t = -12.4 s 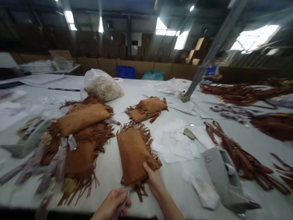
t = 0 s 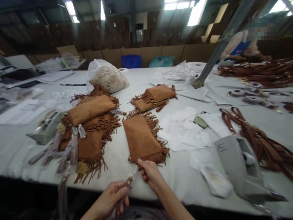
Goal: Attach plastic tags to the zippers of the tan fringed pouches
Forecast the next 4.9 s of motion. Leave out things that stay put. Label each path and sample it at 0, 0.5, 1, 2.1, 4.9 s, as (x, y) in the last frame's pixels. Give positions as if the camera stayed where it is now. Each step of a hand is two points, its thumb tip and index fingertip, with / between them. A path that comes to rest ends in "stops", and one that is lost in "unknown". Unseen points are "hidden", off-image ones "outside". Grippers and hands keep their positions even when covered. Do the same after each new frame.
plastic-wrapped strap with metal clasp: (123, 194) (132, 177) hidden (122, 189) hidden
left hand: (129, 187)/(130, 191) (135, 173)/(135, 181) unknown

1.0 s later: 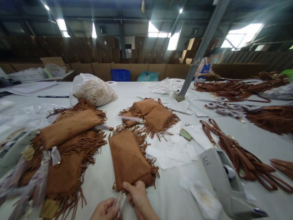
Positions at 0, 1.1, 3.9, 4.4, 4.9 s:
tan fringed pouch: (128, 158) (127, 154) hidden (130, 142) (131, 151)
plastic-wrapped strap with metal clasp: hidden outside hidden hidden (120, 200)

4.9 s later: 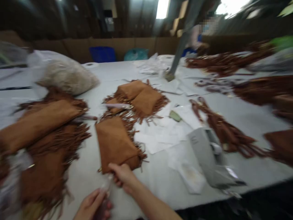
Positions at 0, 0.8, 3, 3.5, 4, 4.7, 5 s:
plastic-wrapped strap with metal clasp: (103, 197) (91, 212) hidden (101, 180) (88, 208) outside outside
left hand: (111, 180)/(109, 187) (104, 170)/(106, 178) unknown
right hand: (113, 163)/(112, 165) (106, 164)/(108, 177) (218, 113)/(215, 113) (107, 173)/(109, 178) (91, 179)/(94, 185) (89, 180)/(93, 186) (88, 179)/(92, 189)

